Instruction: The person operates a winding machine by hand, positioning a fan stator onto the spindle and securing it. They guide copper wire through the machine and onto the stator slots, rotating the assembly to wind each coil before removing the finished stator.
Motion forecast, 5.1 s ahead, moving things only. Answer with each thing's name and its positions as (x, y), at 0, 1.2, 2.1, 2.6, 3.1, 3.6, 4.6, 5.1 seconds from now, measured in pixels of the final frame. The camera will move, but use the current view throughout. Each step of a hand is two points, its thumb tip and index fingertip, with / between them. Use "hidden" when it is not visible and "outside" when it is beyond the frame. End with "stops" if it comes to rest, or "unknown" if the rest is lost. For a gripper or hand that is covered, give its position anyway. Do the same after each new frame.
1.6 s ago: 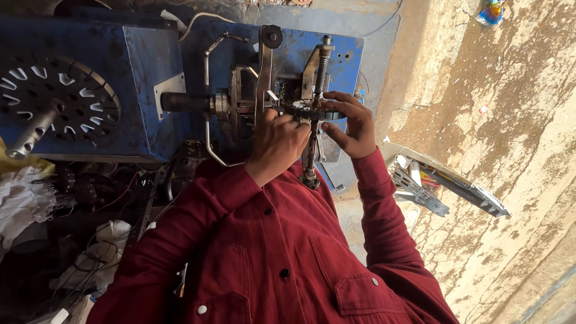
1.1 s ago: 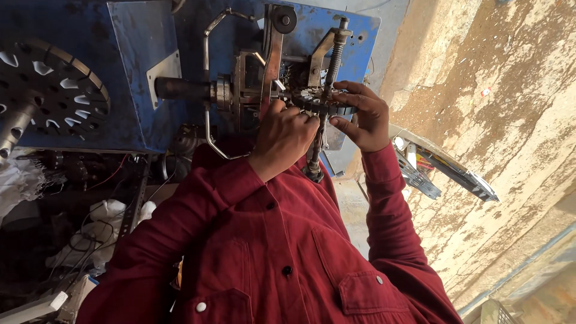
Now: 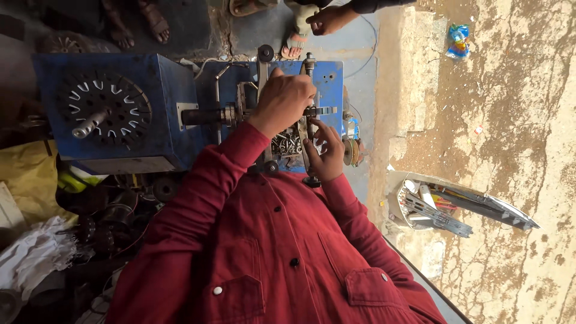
round slotted metal fan stator: (315, 111) (322, 113) (300, 122) (296, 122) (300, 120) stops
left hand: (308, 99)/(304, 102) (299, 74)/(299, 82) (294, 73)/(294, 78) (296, 71)/(298, 71) (302, 71)/(307, 56) outside (193, 186)/(198, 181) (217, 185)/(229, 181)
right hand: (305, 142)/(311, 120) (344, 107)/(341, 107) (313, 123)/(305, 117) (304, 124)/(297, 119) (302, 121)/(296, 118) (321, 80)/(312, 95) (311, 82)/(304, 92) (309, 87)/(302, 94)

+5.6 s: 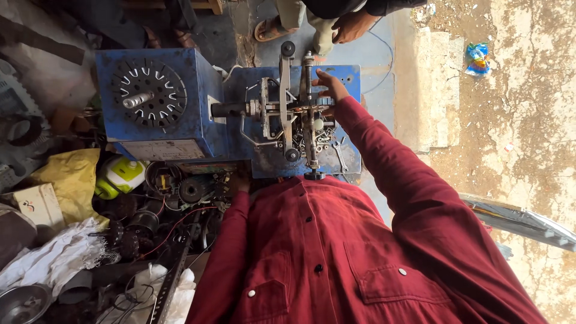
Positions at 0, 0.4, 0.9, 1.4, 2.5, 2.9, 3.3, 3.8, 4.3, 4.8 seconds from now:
left hand: (248, 163)/(243, 161) (199, 168)/(201, 171) (97, 121)/(107, 111) (104, 121)/(110, 112) stops
right hand: (319, 71)/(313, 83) (320, 69)/(313, 80) (306, 75)/(307, 75) stops

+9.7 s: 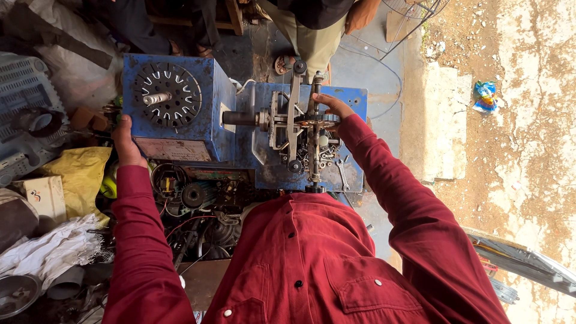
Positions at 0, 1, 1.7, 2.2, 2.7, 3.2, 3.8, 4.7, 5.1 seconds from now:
left hand: (124, 118)/(130, 111) (123, 115)/(128, 111) (132, 126)/(137, 129) (130, 122)/(135, 128) (129, 121)/(135, 127) (129, 125)/(130, 124) (129, 128)/(127, 123) (127, 126)/(131, 125) (127, 126)/(129, 120)
right hand: (315, 96)/(318, 96) (316, 95)/(319, 96) (331, 131)/(343, 108) (302, 129)/(327, 116) (310, 130)/(329, 113) (333, 105)/(330, 117) (317, 106)/(319, 109) stops

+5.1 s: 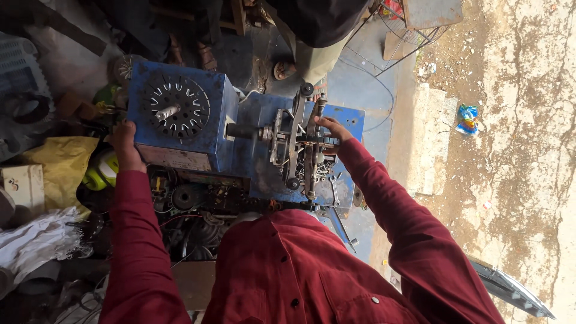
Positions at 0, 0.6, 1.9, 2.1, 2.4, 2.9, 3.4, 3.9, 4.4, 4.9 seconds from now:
round slotted metal fan stator: (318, 141) (316, 146) (322, 140) (330, 140) (328, 138) (324, 133) (327, 132) (323, 133) (329, 132) (330, 133)
left hand: (129, 125)/(130, 118) (136, 132)/(141, 132) (240, 161)/(234, 154) (336, 146)/(339, 130) (354, 136)/(359, 123) (309, 144)/(305, 142) (315, 146)/(313, 146) (314, 145)/(313, 146) (309, 147)/(308, 151) (321, 116)/(317, 118)
right hand: (319, 120)/(321, 119) (317, 126)/(319, 126) (310, 151)/(338, 137) (318, 149)/(336, 140) (329, 150)/(339, 141) (335, 135)/(337, 127) (325, 134)/(337, 121) (323, 134)/(325, 123) (324, 145)/(323, 134) (305, 159)/(313, 141)

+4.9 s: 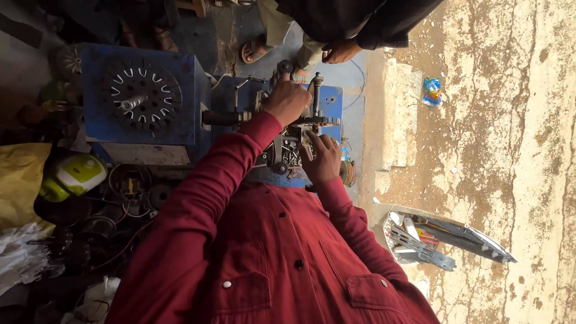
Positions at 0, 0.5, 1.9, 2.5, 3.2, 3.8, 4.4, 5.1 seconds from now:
round slotted metal fan stator: (317, 121) (317, 137) (306, 130) (307, 128) (308, 128) (298, 129) (307, 126) (310, 127)
left hand: (305, 104)/(302, 107) (305, 106)/(305, 107) (310, 92)/(307, 96) (309, 90)/(311, 86) outside (87, 121)/(93, 113) (24, 172)/outside (102, 155)/(109, 140)
right hand: (295, 151)/(302, 132) (346, 134)/(342, 129) (317, 131)/(312, 126) (312, 130)/(306, 127) (309, 129)/(305, 125) (304, 128)/(300, 126) (361, 99)/(342, 103) (316, 125)/(308, 123)

